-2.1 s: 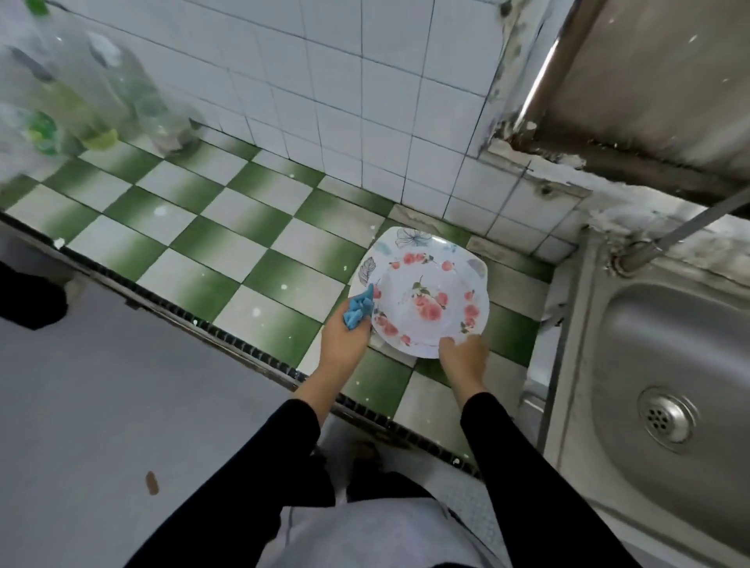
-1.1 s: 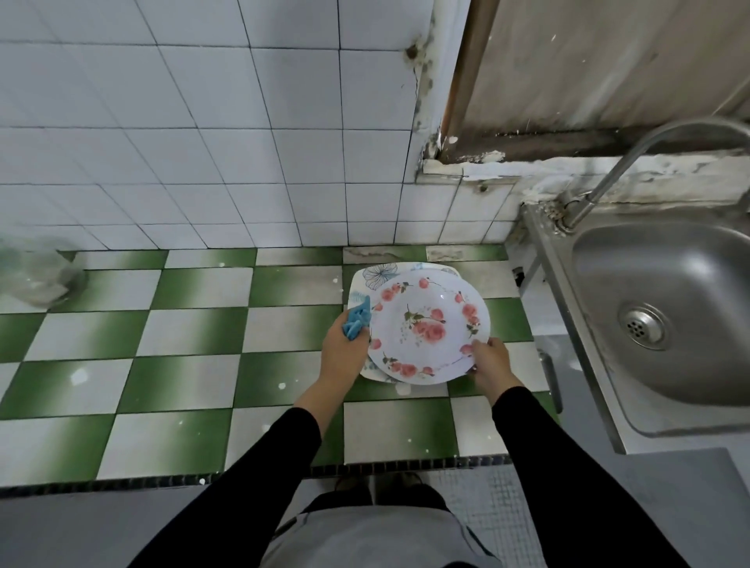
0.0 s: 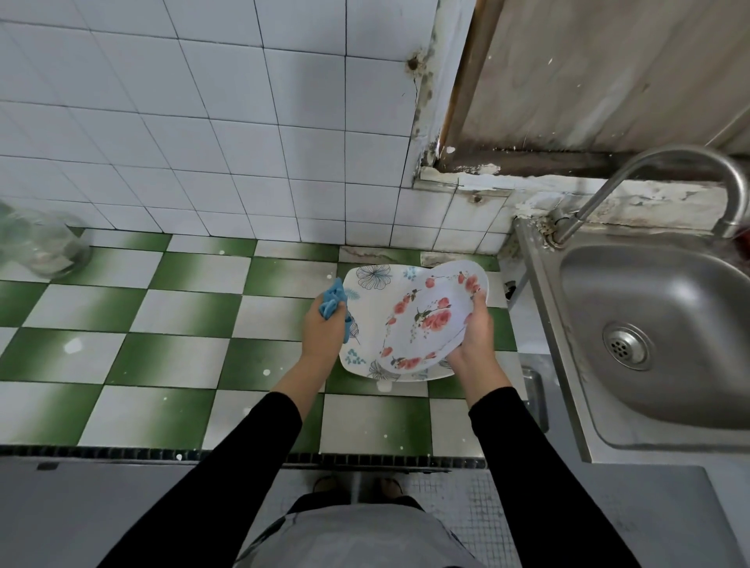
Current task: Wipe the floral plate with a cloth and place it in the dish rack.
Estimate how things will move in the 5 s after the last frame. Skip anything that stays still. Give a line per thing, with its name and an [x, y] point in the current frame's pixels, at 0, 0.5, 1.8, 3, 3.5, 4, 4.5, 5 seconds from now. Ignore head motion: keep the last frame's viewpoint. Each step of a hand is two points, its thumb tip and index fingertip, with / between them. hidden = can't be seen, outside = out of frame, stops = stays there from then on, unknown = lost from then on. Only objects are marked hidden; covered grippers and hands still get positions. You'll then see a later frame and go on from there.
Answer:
round plate with red flowers: [434, 319] [438, 305] [406, 257] [380, 289] [390, 286] [385, 272] [384, 273] [438, 255]
blue cloth: [334, 302] [343, 301] [422, 249] [414, 241] [365, 229] [431, 233] [405, 223] [385, 287]
left hand: [343, 299]/[343, 298] [354, 299]/[350, 293] [439, 270]/[432, 227] [430, 270]/[427, 226] [384, 251]/[378, 213] [444, 262]/[449, 219] [425, 241]/[418, 204] [386, 319]/[401, 278]
right hand: [474, 287]/[456, 296] [476, 279]/[458, 283] [480, 236]/[423, 231] [461, 256]/[414, 251] [482, 264]/[426, 253] [484, 260]/[429, 243] [474, 251]/[419, 238] [538, 257]/[469, 235]

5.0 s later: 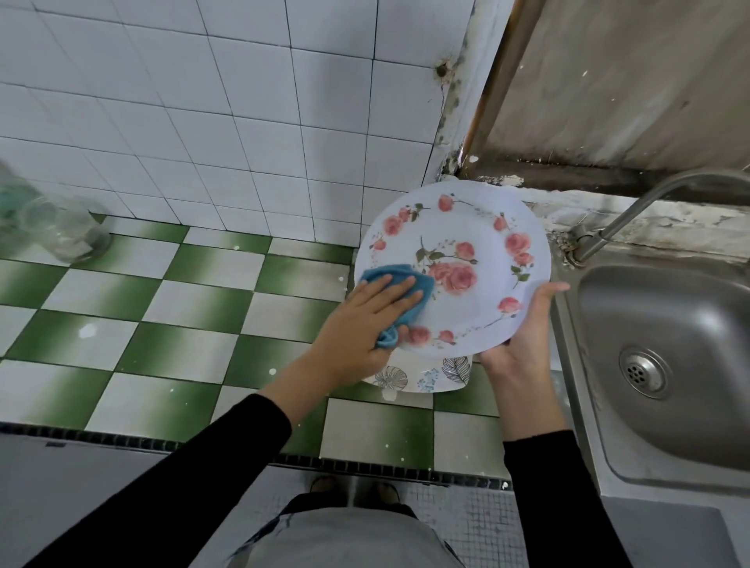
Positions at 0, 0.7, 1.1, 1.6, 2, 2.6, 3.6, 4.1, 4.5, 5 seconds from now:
round plate with red flowers: [454, 268] [434, 303] [387, 324] [416, 309] [389, 325] [395, 330] [403, 301] [419, 301] [398, 304] [390, 320]
blue cloth: [397, 297] [407, 322] [394, 262] [364, 302] [413, 307] [389, 286] [319, 322] [297, 302] [407, 300] [395, 261]
left hand: [396, 330]/[414, 289] [416, 357]/[423, 313] [411, 287]/[411, 247] [382, 329]/[379, 287] [423, 335]/[435, 295] [408, 308]/[403, 268] [355, 311]/[346, 293] [302, 288]/[295, 279] [427, 315]/[419, 275] [411, 280]/[408, 243]
right hand: [560, 279]/[487, 250] [528, 283]/[463, 276] [481, 302]/[424, 294] [506, 287]/[442, 277] [482, 294]/[418, 293] [481, 296]/[422, 294] [480, 301]/[462, 307] [497, 308]/[480, 293] [448, 295]/[424, 290] [449, 290]/[426, 286]

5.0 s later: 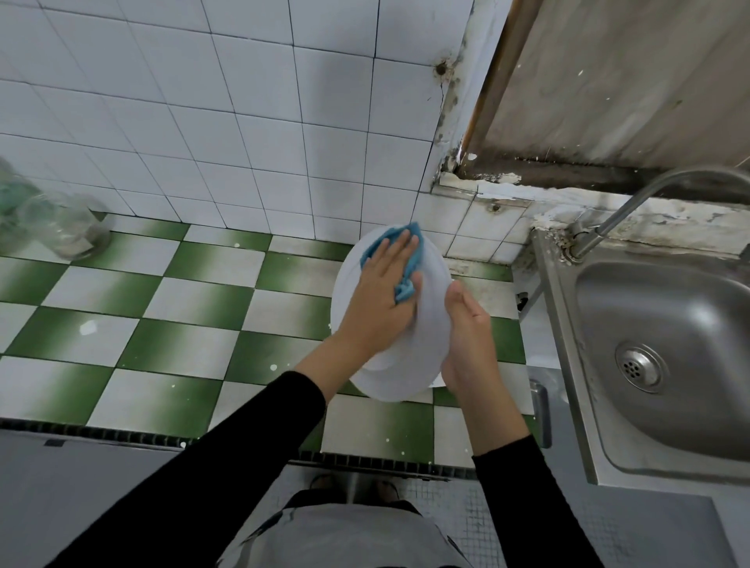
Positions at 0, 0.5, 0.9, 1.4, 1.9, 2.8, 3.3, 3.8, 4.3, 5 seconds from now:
round plate with red flowers: [391, 313] [404, 299] [436, 277] [412, 295] [382, 312] [425, 295] [402, 320] [424, 296] [406, 292] [410, 309]
blue cloth: [396, 255] [362, 245] [393, 305] [418, 318] [409, 300] [398, 321] [369, 273] [413, 322] [352, 292] [332, 284]
left hand: [412, 273]/[408, 238] [370, 245]/[373, 231] [405, 332]/[410, 289] [420, 348]/[437, 307] [424, 330]/[431, 287] [415, 350]/[422, 307] [379, 274]/[376, 255] [430, 362]/[438, 310] [375, 283]/[375, 268] [347, 277]/[314, 249]
right hand: [450, 284]/[427, 279] [474, 285]/[454, 274] [516, 274]/[487, 261] [484, 285]/[453, 277] [447, 291]/[423, 285] [493, 288]/[469, 279] [476, 294]/[451, 285] [495, 286]/[464, 285] [457, 294]/[459, 307] [486, 306]/[453, 294]

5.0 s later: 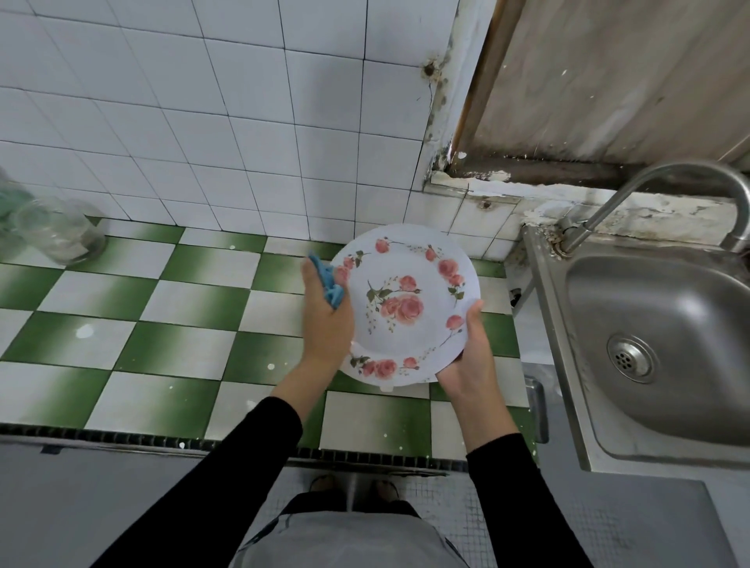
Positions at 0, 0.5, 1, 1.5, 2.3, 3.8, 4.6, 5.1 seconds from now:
round plate with red flowers: [404, 305] [371, 303] [437, 294] [657, 355] outside outside outside outside
blue cloth: [327, 281] [401, 267] [345, 292] [535, 313] outside outside outside [730, 440]
left hand: [341, 273]/[309, 246] [417, 284]/[417, 244] [354, 285]/[359, 289] [556, 325]/[535, 303] outside outside outside [740, 469]/[721, 432]
right hand: [478, 299]/[446, 288] [452, 281]/[412, 277] [492, 277]/[479, 273] outside outside outside outside outside/[740, 395]

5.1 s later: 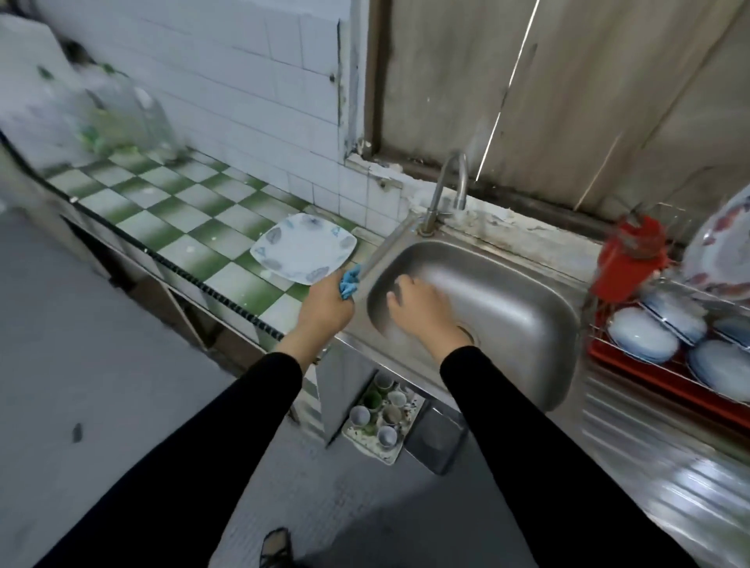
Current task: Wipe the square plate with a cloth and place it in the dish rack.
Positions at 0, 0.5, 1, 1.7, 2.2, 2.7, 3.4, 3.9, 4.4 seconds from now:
square plate with leaf pattern: [304, 247] [304, 247] [304, 247] [311, 256] [310, 260] [306, 258] [308, 239] [345, 262] [402, 298]
blue cloth: [349, 282] [215, 278] [215, 251] [239, 227] [246, 218] [246, 213] [245, 184] [294, 176] [353, 219]
left hand: [344, 299]/[353, 282] [224, 281]/[226, 283] [223, 245]/[221, 246] [248, 223]/[244, 224] [253, 215]/[249, 217] [250, 207]/[248, 210] [249, 178]/[249, 179] [295, 168]/[302, 171] [359, 215]/[359, 213]
right hand: [392, 290]/[400, 287] [270, 276]/[283, 276] [279, 260]/[292, 262] [318, 270]/[327, 283] [319, 275]/[323, 284] [313, 277]/[317, 275] [311, 257]/[314, 253] unknown

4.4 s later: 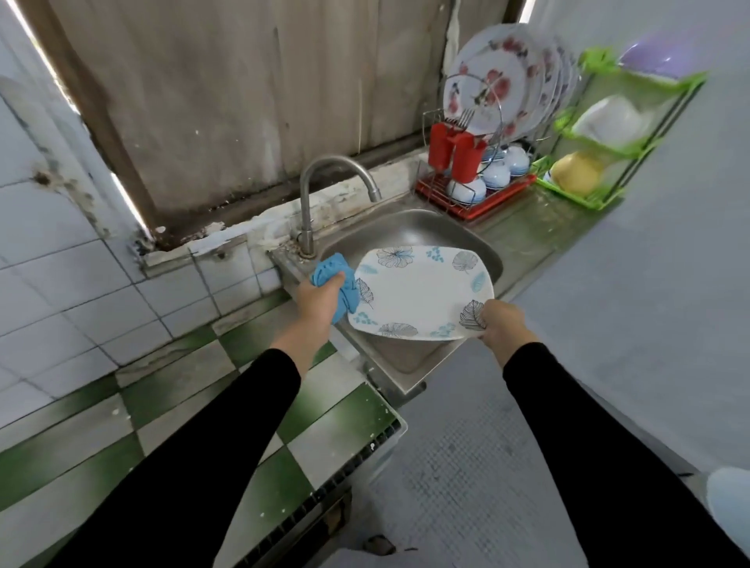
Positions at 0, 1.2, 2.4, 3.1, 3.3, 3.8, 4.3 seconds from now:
square plate with leaf pattern: [421, 293] [427, 289] [369, 288] [210, 355] [171, 369] [139, 369] [129, 370]
blue cloth: [337, 283] [357, 269] [273, 274] [134, 401] [136, 430] [129, 398] [161, 367]
left hand: [343, 274]/[335, 274] [364, 259]/[355, 259] [280, 275]/[282, 271] [160, 420]/[137, 372] [174, 431]/[145, 397] [160, 403]/[144, 367] [186, 387]/[177, 347]
right hand: [483, 310]/[481, 307] [466, 299]/[466, 287] [419, 275]/[400, 282] [281, 346]/[236, 339] [236, 349]/[189, 355] [186, 337]/[148, 350] [190, 323]/[137, 346]

